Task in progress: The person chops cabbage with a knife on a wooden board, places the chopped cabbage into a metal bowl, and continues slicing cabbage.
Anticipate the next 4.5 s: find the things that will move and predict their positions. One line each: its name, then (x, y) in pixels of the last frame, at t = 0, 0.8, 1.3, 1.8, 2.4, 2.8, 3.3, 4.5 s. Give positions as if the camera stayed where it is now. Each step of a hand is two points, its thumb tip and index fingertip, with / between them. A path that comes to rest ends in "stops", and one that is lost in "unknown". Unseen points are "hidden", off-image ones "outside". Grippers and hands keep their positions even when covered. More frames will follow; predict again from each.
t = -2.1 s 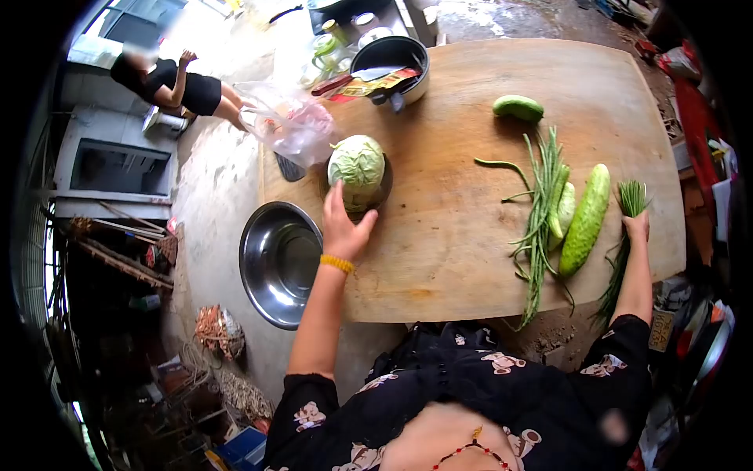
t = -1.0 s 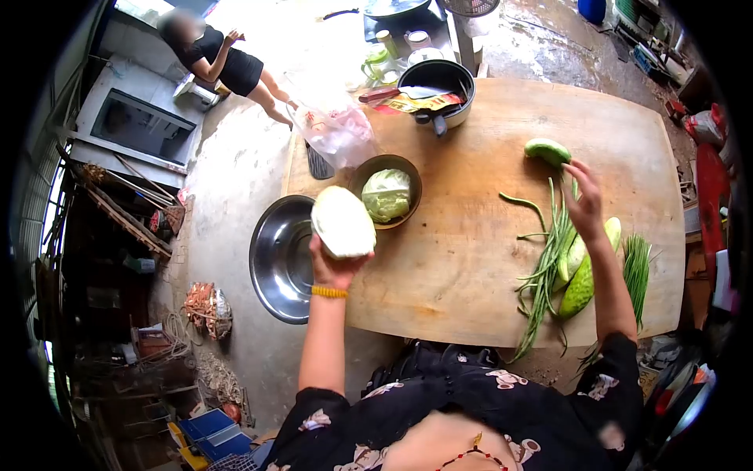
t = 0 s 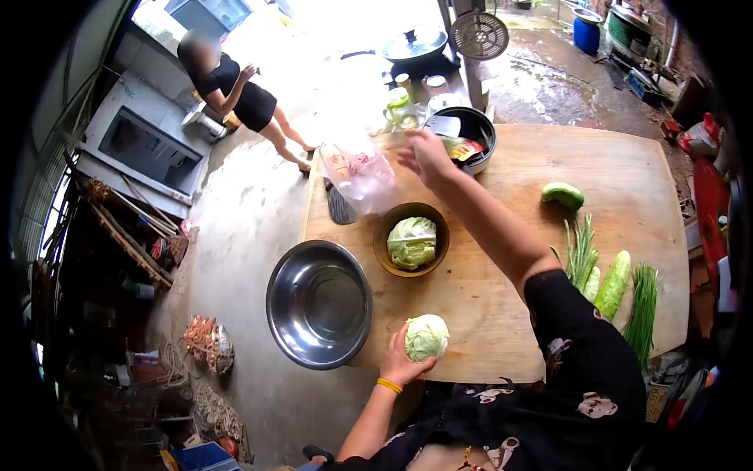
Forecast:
red-handled steel cleaver: (435, 127) (521, 280) (492, 312) (482, 316) (482, 317) (463, 324) (460, 323) (493, 313)
left hand: (433, 360)/(407, 326) (417, 360)/(447, 339) (439, 333)/(445, 308) (407, 292)/(434, 294) (446, 345)/(445, 327) (452, 336)/(454, 333) (447, 336)/(451, 332) (435, 272)/(440, 266)
right hand: (408, 142)/(404, 134) (523, 327)/(517, 328) (503, 344)/(490, 351) (495, 346)/(489, 350) (498, 344)/(484, 350) (485, 352)/(469, 359) (482, 351)/(466, 357) (508, 342)/(494, 348)

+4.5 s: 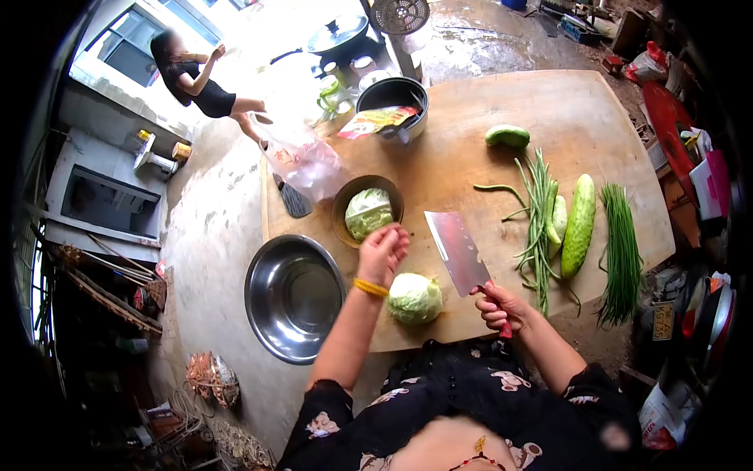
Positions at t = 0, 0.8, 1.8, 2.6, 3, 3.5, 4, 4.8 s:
red-handled steel cleaver: (461, 258) (521, 250) (507, 220) (403, 106) (395, 114) (402, 117) stops
black-handled dark textured knife: hidden (392, 99) (330, 124) (315, 219) (325, 250) (425, 234) (450, 266) (426, 276)
left hand: (394, 233)/(398, 227) (378, 113)/(373, 91) (297, 165)/(317, 157) (308, 281)/(322, 258) (327, 313)/(338, 288) (412, 292)/(429, 274) (422, 317)/(420, 291) (421, 309)/(423, 288)
right hand: (487, 284)/(474, 294) (538, 276)/(524, 281) (528, 248)/(515, 255) (423, 130)/(424, 126) (396, 123)/(396, 118) (436, 266)/(437, 237) (467, 289)/(473, 280) (450, 290)/(455, 282)

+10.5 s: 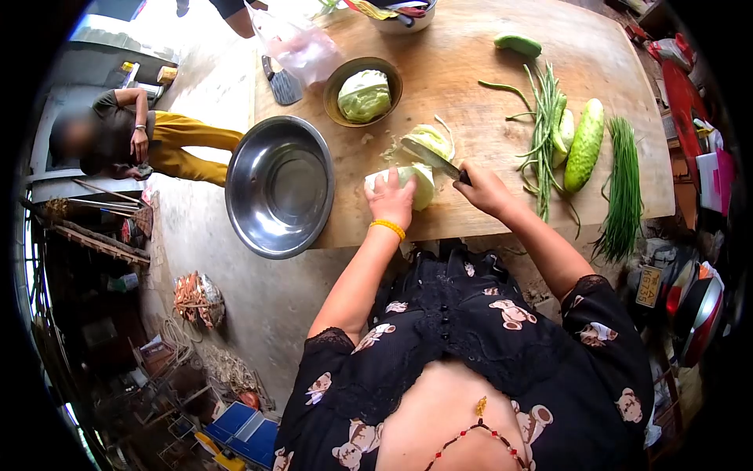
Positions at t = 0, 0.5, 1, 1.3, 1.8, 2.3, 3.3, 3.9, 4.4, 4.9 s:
black-handled dark textured knife: (433, 159) (424, 164) (425, 169) (429, 171) (428, 171) (424, 171) (425, 179) (424, 168) stops
left hand: (408, 199)/(413, 182) (419, 191)/(421, 183) (416, 197)/(418, 190) (422, 193)/(422, 187) (418, 196)/(420, 186) (418, 197)/(419, 186) (411, 198)/(415, 188) (429, 171)/(422, 165) (434, 173)/(428, 168) (428, 180)/(424, 176)
right hand: (456, 186)/(463, 176) (446, 183)/(455, 175) (446, 187)/(454, 178) (448, 191)/(457, 181) (446, 190)/(457, 181) (445, 192)/(455, 183) (440, 198)/(448, 187) (441, 190)/(443, 178) (443, 190)/(447, 174) (442, 194)/(448, 182)

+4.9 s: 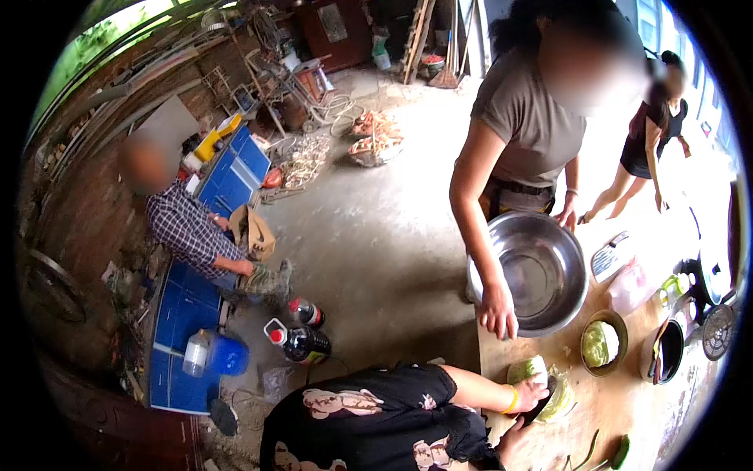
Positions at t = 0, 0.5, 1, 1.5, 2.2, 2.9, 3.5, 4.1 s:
left hand: (532, 405)/(534, 401) (530, 404)/(535, 398) (524, 405)/(531, 399) (523, 407)/(530, 401) (524, 405)/(529, 401) (544, 368)/(539, 367) (539, 380)/(537, 378) (537, 382)/(536, 378)

